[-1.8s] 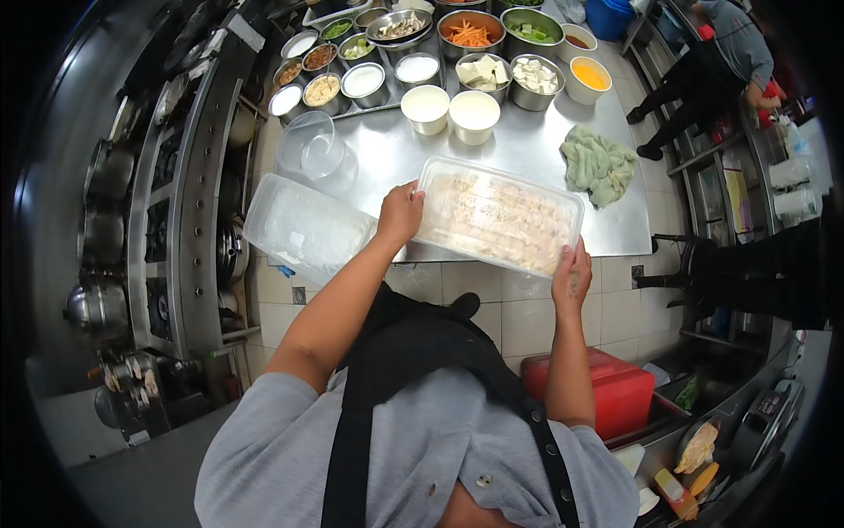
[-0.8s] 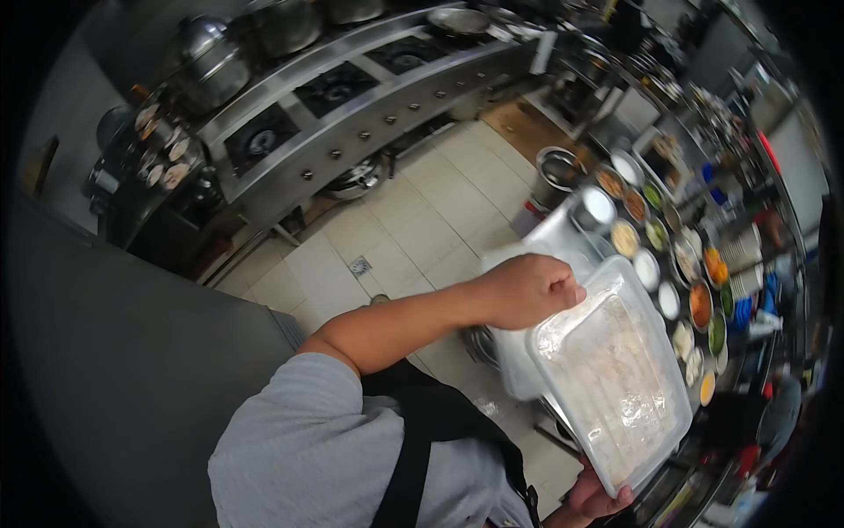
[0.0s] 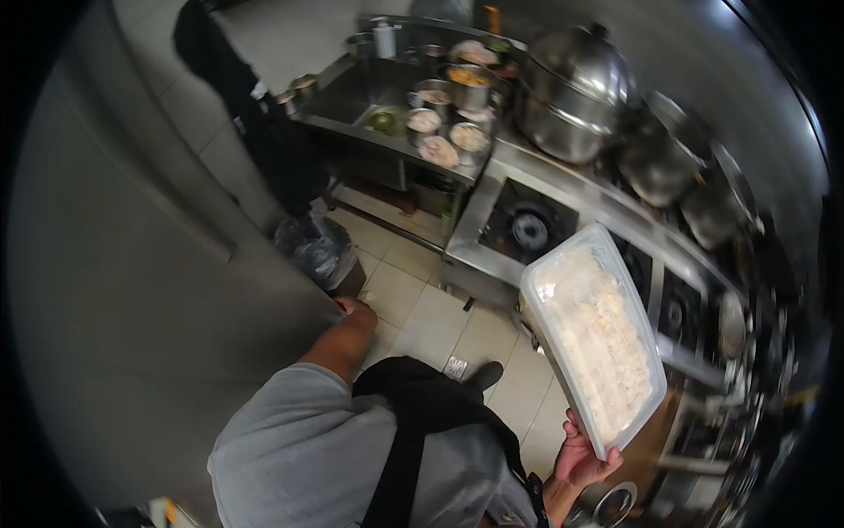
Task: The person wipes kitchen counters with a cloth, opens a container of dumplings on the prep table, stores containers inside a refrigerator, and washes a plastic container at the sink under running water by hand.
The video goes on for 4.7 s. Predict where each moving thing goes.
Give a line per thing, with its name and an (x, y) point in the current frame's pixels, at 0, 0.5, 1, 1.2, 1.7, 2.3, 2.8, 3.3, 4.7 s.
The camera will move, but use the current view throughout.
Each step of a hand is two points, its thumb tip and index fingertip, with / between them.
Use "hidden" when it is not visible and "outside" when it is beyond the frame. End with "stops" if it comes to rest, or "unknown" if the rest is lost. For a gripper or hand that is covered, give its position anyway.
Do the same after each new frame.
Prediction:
lidded plastic container of dumplings: (593, 337) (559, 219) (481, 231) (406, 275) hidden outside (164, 502) hidden hidden
gray refrigerator door: (132, 290) (183, 386) outside outside hidden hidden hidden hidden hidden
left hand: (358, 322)/(351, 311) (398, 329)/(384, 327) (467, 442)/(443, 466) (457, 483)/(440, 507) outside outside/(216, 514) outside/(170, 494) unknown
right hand: (616, 446)/(616, 402) (646, 247)/(614, 229) (586, 218)/(542, 211) (554, 226)/(488, 223) (100, 422)/(66, 337) (300, 462)/(241, 436) unknown

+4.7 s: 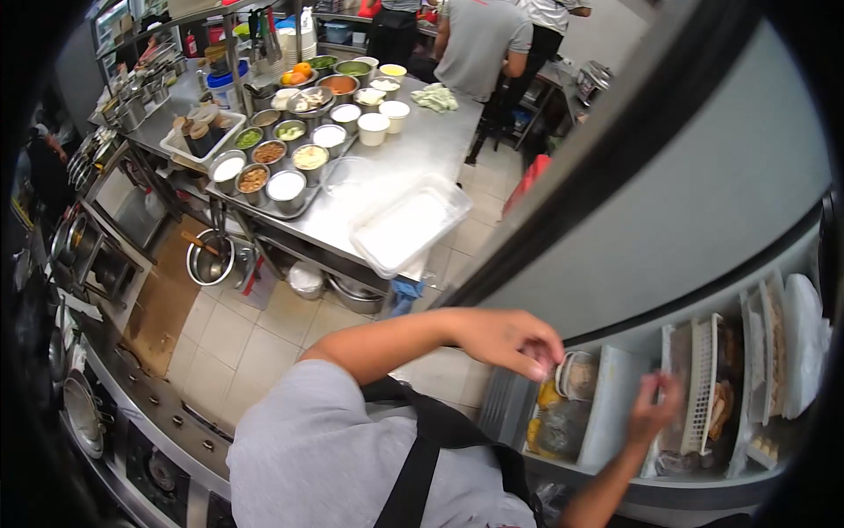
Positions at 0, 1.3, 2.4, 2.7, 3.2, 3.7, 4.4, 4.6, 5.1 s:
empty clear rectangular plastic container: (410, 228) (430, 223) (516, 494) outside outside outside outside outside outside
clear rectangular plastic lid: (410, 226) (430, 224) (503, 488) outside outside outside outside outside outside
gray refrigerator door: (673, 218) (668, 382) (707, 380) (707, 380) (707, 380) hidden hidden hidden hidden
left hand: (540, 374)/(556, 361) (378, 261)/(377, 248) (529, 434)/(525, 441) (534, 513)/(523, 515) outside outside outside outside outside
right hand: (655, 383)/(664, 378) (565, 460)/(587, 471) outside outside outside unknown

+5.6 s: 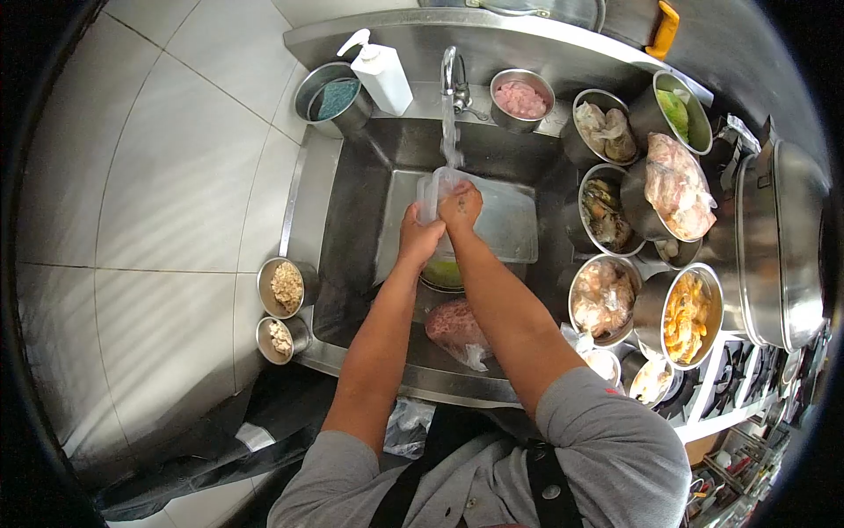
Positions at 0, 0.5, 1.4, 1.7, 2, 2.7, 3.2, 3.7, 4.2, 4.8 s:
empty clear rectangular plastic container: (483, 222) (482, 221) (441, 216) (436, 216) (413, 218) (453, 180) (445, 169) (441, 175) (472, 188) (454, 217)
clear rectangular plastic lid: (480, 219) (480, 218) (441, 212) (433, 212) (413, 214) (438, 189) (422, 203) (399, 227) (430, 221) (397, 217)
left hand: (439, 227)/(424, 203) (439, 229)/(421, 204) (418, 241)/(396, 210) (396, 238)/(379, 210) (357, 249)/(352, 219) (422, 171)/(446, 177) (410, 168)/(417, 174) (395, 195)/(386, 188) (438, 183)/(442, 187) (427, 171)/(420, 189)
right hand: (451, 185)/(454, 187) (446, 187)/(451, 192) (466, 193)/(473, 189) (405, 216)/(413, 206) (474, 198)/(483, 193) (459, 203)/(481, 172) (459, 170)/(463, 152) (465, 166)/(462, 149) (442, 184)/(451, 157) (457, 187)/(458, 174)

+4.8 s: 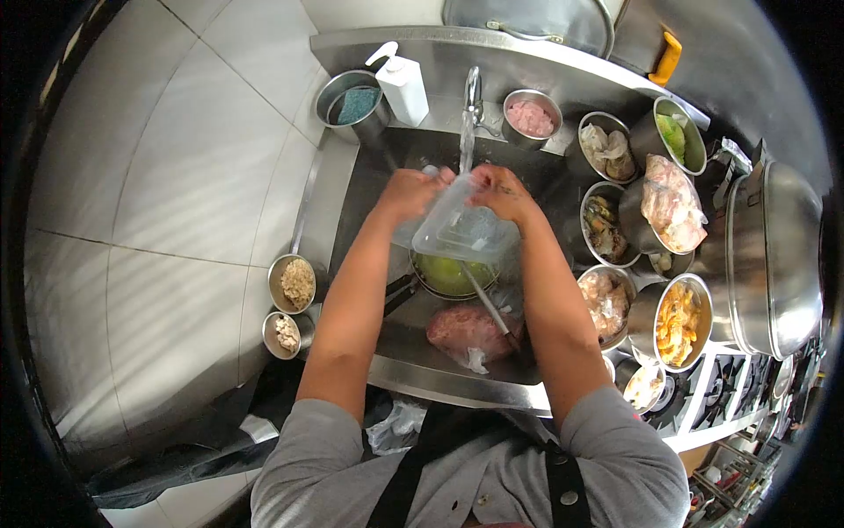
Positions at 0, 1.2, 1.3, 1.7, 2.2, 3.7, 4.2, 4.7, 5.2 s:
empty clear rectangular plastic container: (464, 224) (493, 207) (491, 216) (496, 218) (462, 214) (468, 221) (469, 222) (470, 231) (459, 247)
clear rectangular plastic lid: (411, 222) (433, 232) (435, 226) (438, 206) (397, 229) (446, 276) (405, 245) hidden hidden
left hand: (443, 180)/(433, 197) (440, 209)/(445, 209) (445, 214)/(450, 215) (438, 211)/(443, 212) (438, 220)/(437, 218) (420, 272)/(420, 267) (376, 249)/(367, 247) (434, 249)/(420, 224) (432, 263)/(417, 231)
right hand: (469, 197)/(470, 185) (446, 195)/(449, 179) (453, 183)/(455, 171) (473, 187)/(477, 176) (481, 195)/(482, 199) (494, 229)/(492, 234) (499, 230)/(497, 239) (450, 222)/(456, 214) (462, 199)/(464, 202)

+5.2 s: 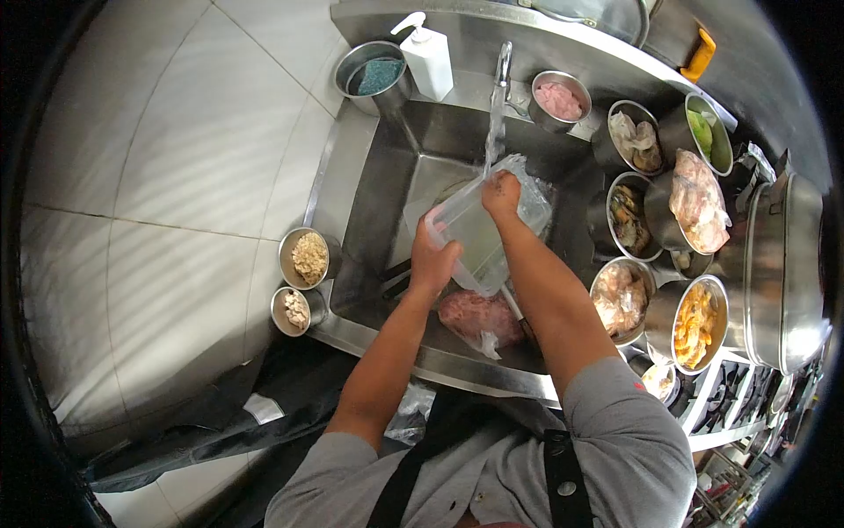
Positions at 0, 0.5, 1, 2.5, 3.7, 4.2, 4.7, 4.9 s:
empty clear rectangular plastic container: (480, 227) (475, 239) (465, 237) (396, 218) (406, 239) (404, 252) (399, 267) (430, 310)
clear rectangular plastic lid: hidden hidden hidden (492, 254) (402, 296) (399, 299) (438, 274) (474, 310)
chrome faucet with lever handle: (504, 74) (504, 74) (504, 75) (532, 103) (502, 74) stops
left hand: (453, 243)/(437, 208) (446, 254)/(432, 217) (429, 247)/(417, 220) (351, 242)/(338, 196) (358, 274)/(336, 252) (359, 282)/(335, 259) (374, 325)/(391, 291) (396, 366)/(425, 339)
right hand: (484, 178)/(486, 182) (488, 177)/(493, 177) (506, 124)/(509, 118) (559, 227)/(539, 211) (489, 108)/(485, 107) (496, 108)/(492, 111) (521, 374)/(518, 355) (606, 451)/(606, 436)

